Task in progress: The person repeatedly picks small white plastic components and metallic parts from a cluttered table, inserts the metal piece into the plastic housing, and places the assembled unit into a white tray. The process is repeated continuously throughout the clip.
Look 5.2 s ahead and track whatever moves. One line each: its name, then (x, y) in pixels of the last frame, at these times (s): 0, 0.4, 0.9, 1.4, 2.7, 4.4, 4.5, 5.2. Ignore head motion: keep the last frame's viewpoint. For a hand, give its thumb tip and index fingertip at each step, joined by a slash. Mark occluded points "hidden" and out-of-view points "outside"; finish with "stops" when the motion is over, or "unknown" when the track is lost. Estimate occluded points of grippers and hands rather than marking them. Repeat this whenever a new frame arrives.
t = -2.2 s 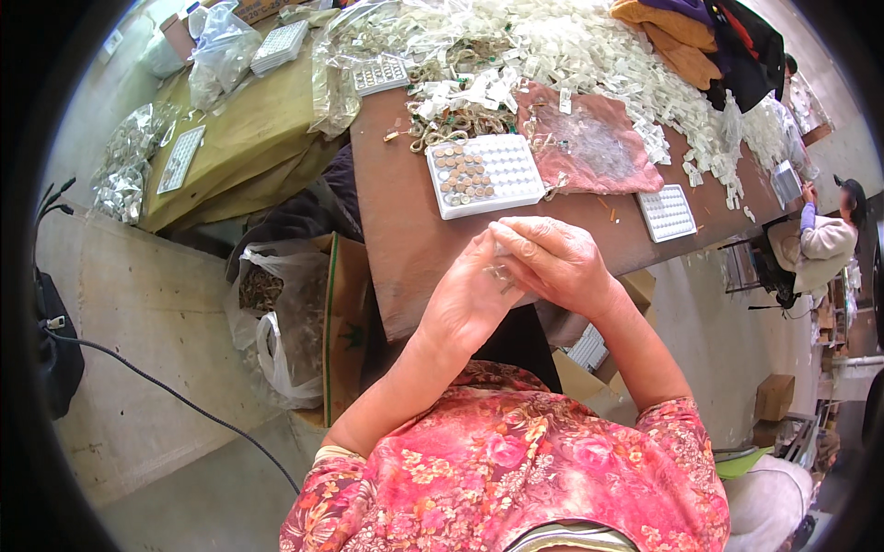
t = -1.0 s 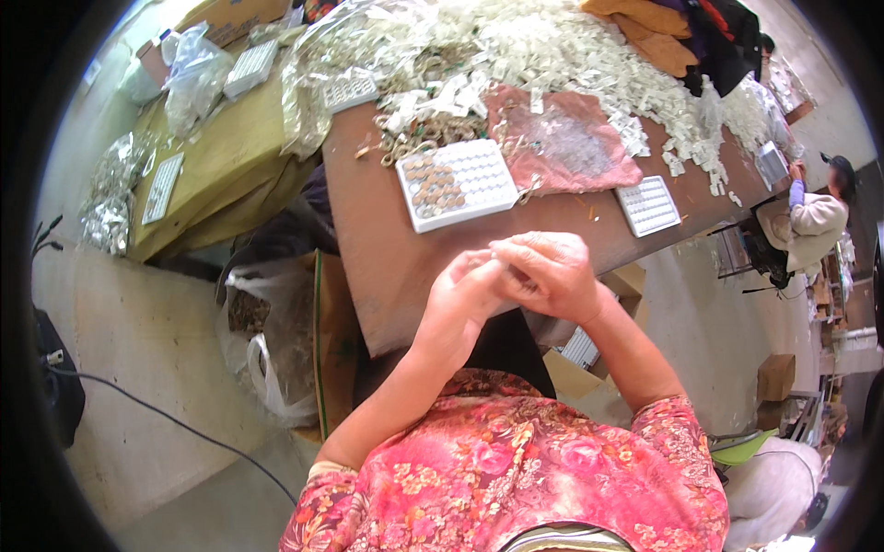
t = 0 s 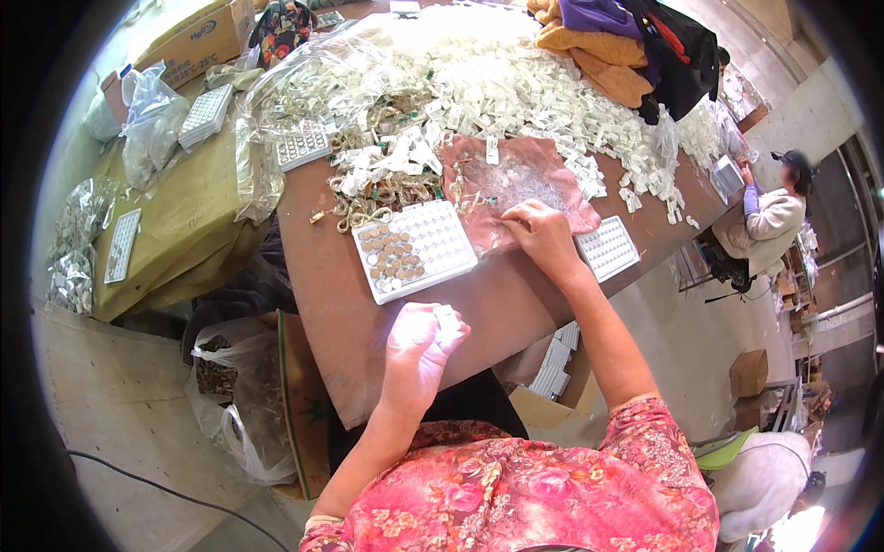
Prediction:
coiled LED wire string: hidden hidden hidden hidden hidden (383, 217) (383, 217) (479, 322)
left hand: (429, 325)/(428, 311) (429, 323)/(429, 310) (432, 316)/(435, 306) (431, 314)/(440, 302) (447, 316)/(456, 309) (355, 154)/(361, 163) (374, 182)/(379, 190) (450, 336)/(440, 312)
right hand: (509, 221)/(509, 214) (521, 217)/(519, 214) (508, 235)/(504, 234) (466, 301)/(468, 302) (473, 314)/(476, 312) (505, 308)/(507, 289) (498, 298)/(501, 268) (484, 319)/(475, 317)

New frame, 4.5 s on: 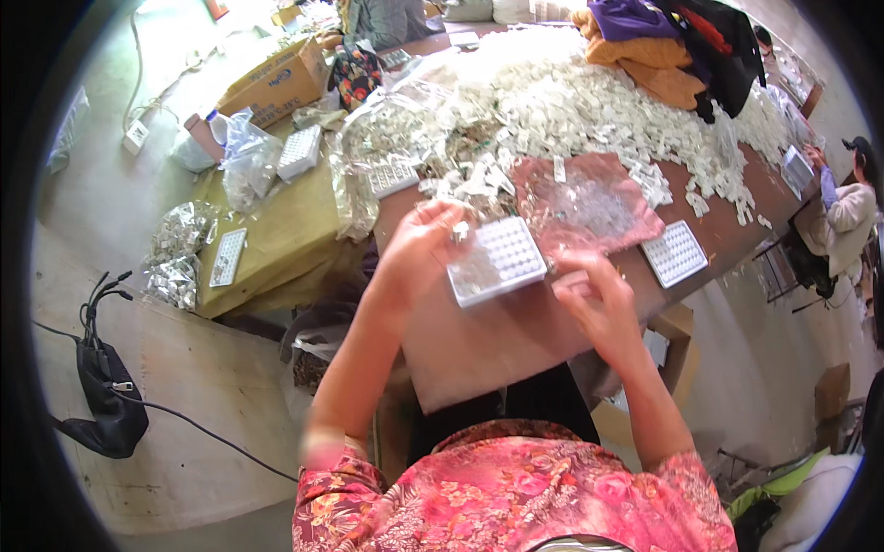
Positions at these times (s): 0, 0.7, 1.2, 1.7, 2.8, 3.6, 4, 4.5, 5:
coiled LED wire string: (460, 232) (539, 318) (537, 336) (517, 320) (542, 346) (539, 366) (521, 378) (550, 380) (546, 359)
white plastic battery housing: hidden hidden hidden hidden (446, 182) (505, 313) (515, 330) (516, 336) (498, 334)
left hand: (450, 204)/(455, 210) (516, 331)/(505, 308) (482, 322)/(487, 308) (510, 330)/(507, 320) (442, 165)/(440, 173) (503, 329)/(497, 323) (515, 352)/(506, 339) (518, 357)/(509, 347) (503, 350)/(490, 345)
right hand: (559, 298)/(560, 271) (543, 314)/(535, 313) (545, 326)/(528, 328) (530, 338)/(528, 324) (544, 339)/(545, 331) (529, 320)/(523, 328) (527, 353)/(528, 353) (528, 350)/(534, 351) (521, 358)/(524, 356)

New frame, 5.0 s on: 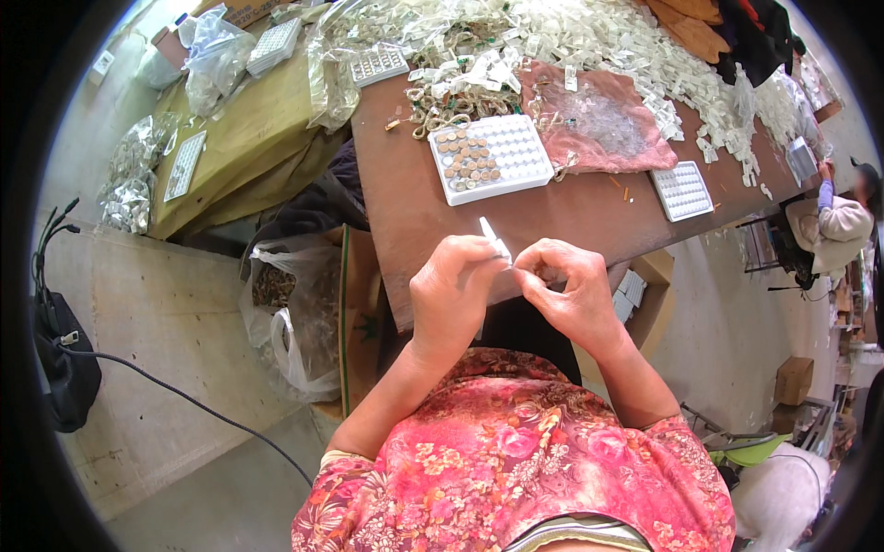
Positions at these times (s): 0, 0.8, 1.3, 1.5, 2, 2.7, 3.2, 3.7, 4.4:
coiled LED wire string: (550, 276) (497, 253) (486, 257) (483, 262) (482, 262) (481, 262) (483, 260) (492, 258) (495, 268)
white plastic battery housing: (495, 241) (458, 204) (459, 207) (457, 206) (457, 206) (459, 207) (457, 205) (459, 205) (473, 212)
left hand: (500, 261)/(485, 253) (445, 213)/(450, 209) (443, 218)/(448, 211) (442, 218)/(450, 211) (440, 217)/(448, 210) (444, 217)/(450, 211) (441, 218)/(449, 210) (451, 217)/(452, 211) (462, 218)/(466, 211)
right hand: (521, 273)/(523, 270) (523, 191)/(522, 176) (485, 141)/(487, 131) (479, 132)/(472, 127) (474, 128)/(471, 122) (487, 85)/(480, 81) (477, 134)/(469, 126) (484, 211)/(479, 205) (489, 211)/(469, 189)

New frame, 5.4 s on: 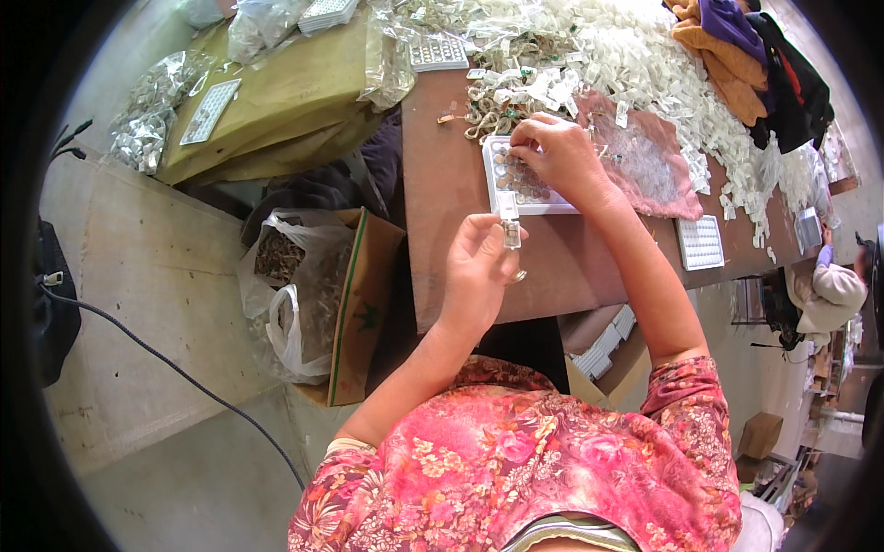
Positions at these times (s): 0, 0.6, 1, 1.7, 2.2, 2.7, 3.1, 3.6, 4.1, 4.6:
coiled LED wire string: (518, 276) (529, 277) (530, 278) (555, 302) (563, 302) (576, 280) (570, 286) (559, 287) stops
white plastic battery housing: (510, 221) (519, 224) (511, 219) (569, 253) (561, 257) (560, 240) stops
left hand: (494, 226)/(497, 219) (506, 230)/(508, 226) (499, 228)/(503, 222) (559, 249)/(560, 243) (547, 243)/(566, 237) (546, 240)/(550, 230) (544, 244)/(547, 233) (546, 246)/(550, 237) (541, 237)/(550, 230) (538, 234)/(546, 226)
right hand: (517, 147)/(517, 139) (532, 230)/(535, 222) (530, 245)/(521, 220) (569, 245)/(577, 234) (569, 271)/(573, 244) (636, 208)/(637, 194) (629, 179)/(627, 173) (638, 174)/(639, 172) (636, 169)/(636, 164) (596, 210)/(591, 205)

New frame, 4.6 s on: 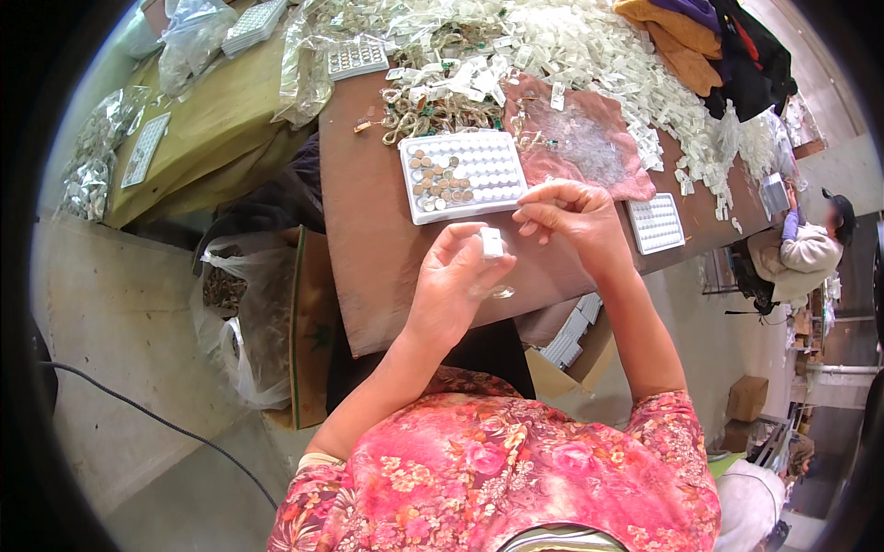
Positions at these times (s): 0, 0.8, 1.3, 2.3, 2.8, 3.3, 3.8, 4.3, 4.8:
coiled LED wire string: (500, 291) (492, 296) (493, 295) (493, 298) (483, 298) hidden hidden hidden hidden
left hand: (467, 239)/(476, 228) (473, 240)/(488, 230) (474, 238)/(489, 229) (483, 242)/(494, 232) (478, 246)/(489, 238) (442, 168)/(445, 160) (417, 63)/(402, 54) (424, 42)/(417, 34) (523, 225)/(509, 215)
right hand: (529, 205)/(523, 200) (515, 228)/(514, 230) (515, 227)/(514, 233) (517, 243)/(523, 238) (512, 252)/(517, 247) (554, 263)/(557, 254) (566, 289)/(568, 284) (549, 233)/(553, 217) (600, 194)/(571, 172)

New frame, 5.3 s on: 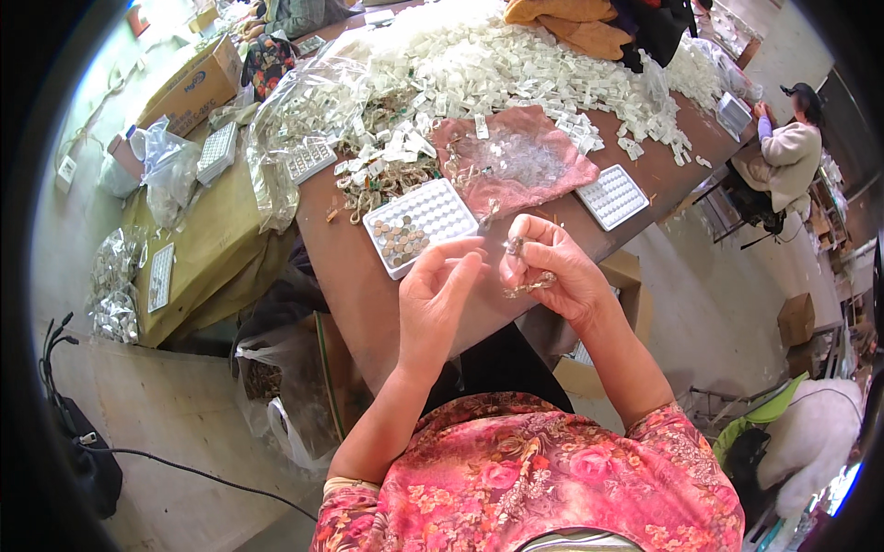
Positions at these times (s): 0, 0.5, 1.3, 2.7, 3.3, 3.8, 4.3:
coiled LED wire string: (532, 280) (543, 287) (557, 279) (501, 319) (483, 320) (482, 374) (472, 338)
white plastic battery housing: hidden hidden (422, 146) (452, 288) (422, 288) (463, 305) (433, 295)
left hand: (474, 258)/(477, 246) (488, 267)/(488, 256) (414, 157)/(412, 147) (461, 295)/(468, 269) (435, 306)/(418, 292) (464, 328)/(453, 313) (447, 316)/(431, 313)
right hand: (521, 242)/(514, 238) (505, 264)/(509, 260) (546, 258)/(545, 252) (481, 286)/(471, 286) (453, 288)/(449, 292) (470, 323)/(476, 313) (462, 318)/(463, 315)

